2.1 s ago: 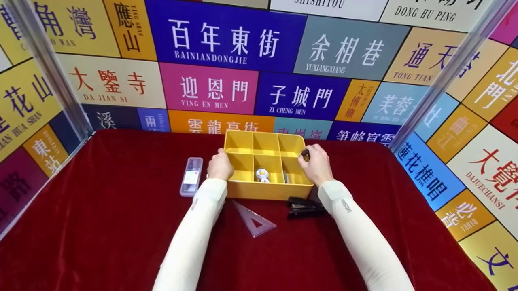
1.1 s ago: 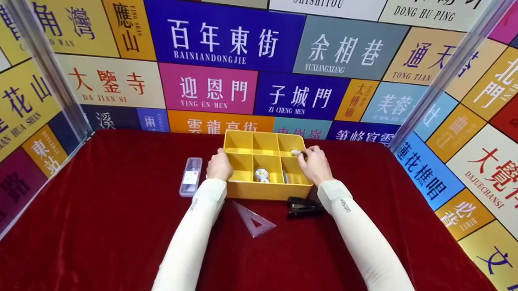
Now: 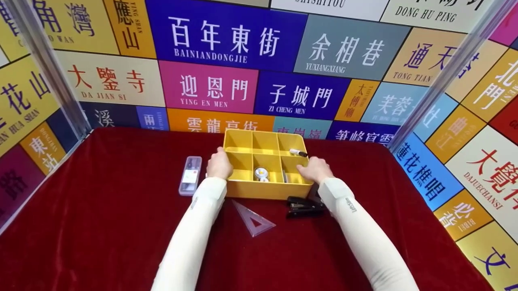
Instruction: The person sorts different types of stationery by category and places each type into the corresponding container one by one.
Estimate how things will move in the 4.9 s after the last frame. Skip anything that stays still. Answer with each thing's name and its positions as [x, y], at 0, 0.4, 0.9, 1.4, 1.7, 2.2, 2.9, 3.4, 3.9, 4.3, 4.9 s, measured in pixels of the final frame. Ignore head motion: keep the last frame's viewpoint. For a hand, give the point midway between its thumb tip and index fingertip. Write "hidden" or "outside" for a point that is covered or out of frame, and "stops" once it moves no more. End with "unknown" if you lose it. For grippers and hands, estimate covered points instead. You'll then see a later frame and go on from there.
white marker with dark cap: hidden hidden hidden [210, 191] [210, 191] hidden hidden [222, 126] [240, 124] [256, 128] [275, 135]
left hand: [231, 155] [230, 155] [233, 157] [215, 156] [213, 160] [216, 162] [217, 138] [226, 125] [243, 123] [260, 124] [281, 131]

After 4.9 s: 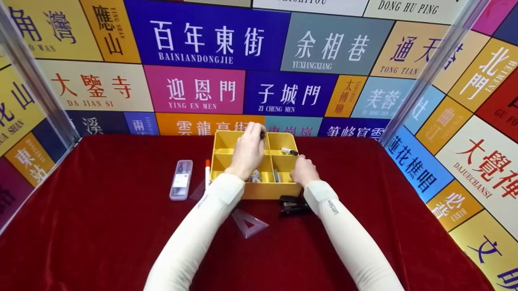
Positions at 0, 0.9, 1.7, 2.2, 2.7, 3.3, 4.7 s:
white marker with dark cap: [262, 135] [282, 150] [290, 152] [293, 156] [288, 153] stops
left hand: [269, 131] [287, 146] [291, 155] [296, 157] [295, 156] [243, 136] [213, 155]

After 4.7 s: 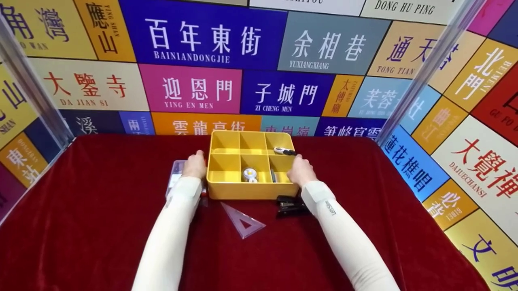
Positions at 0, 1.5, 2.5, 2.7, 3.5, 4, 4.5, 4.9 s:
white marker with red cap: [203, 183] [199, 135] [243, 126] [255, 130] [281, 147] [280, 150] hidden hidden
left hand: [209, 155] [205, 132] [250, 122] [262, 127] [285, 145] [283, 152] stops

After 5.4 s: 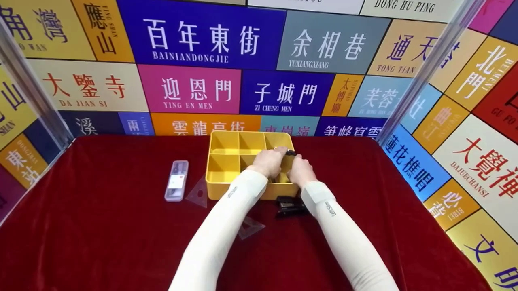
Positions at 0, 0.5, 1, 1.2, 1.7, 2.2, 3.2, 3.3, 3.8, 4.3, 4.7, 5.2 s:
clear plastic compass case: [176, 180] [176, 180] [176, 180] [176, 180] [176, 180] [179, 179] [182, 176] [182, 176] [185, 168] [182, 159] [185, 150] [188, 147]
left hand: [287, 154] [280, 148] [257, 146] [242, 145] [193, 152] [185, 163] [193, 161] [193, 161] [192, 161] [196, 154] [200, 152] [203, 150]

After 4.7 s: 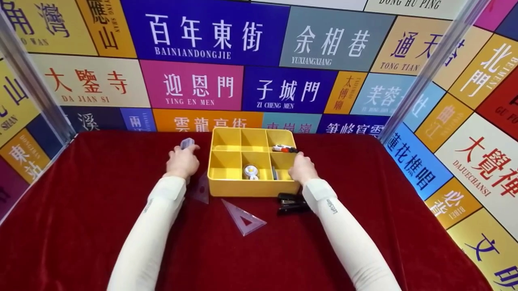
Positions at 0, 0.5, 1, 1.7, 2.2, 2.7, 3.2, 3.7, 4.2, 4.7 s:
clear plastic compass case: [187, 146] [191, 143] [195, 142] [203, 135] [220, 136] [229, 136] [240, 138] [248, 140] [254, 144] [256, 149]
left hand: [201, 148] [204, 147] [201, 140] [209, 134] [224, 133] [233, 133] [246, 134] [254, 136] [261, 140] [261, 144]

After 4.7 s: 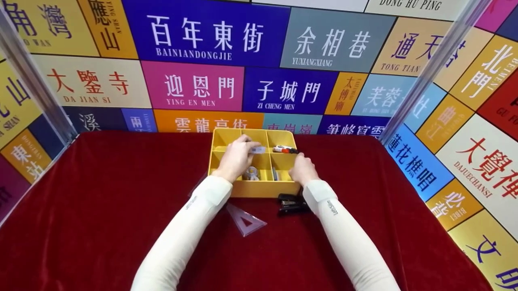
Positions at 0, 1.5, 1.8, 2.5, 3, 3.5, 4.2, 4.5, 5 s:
left hand: [262, 145] [258, 145] [242, 140] [221, 155] stops
right hand: [302, 159] [302, 158] [301, 159] [301, 158] [302, 158] [298, 159] [315, 178] [311, 182] [312, 181]

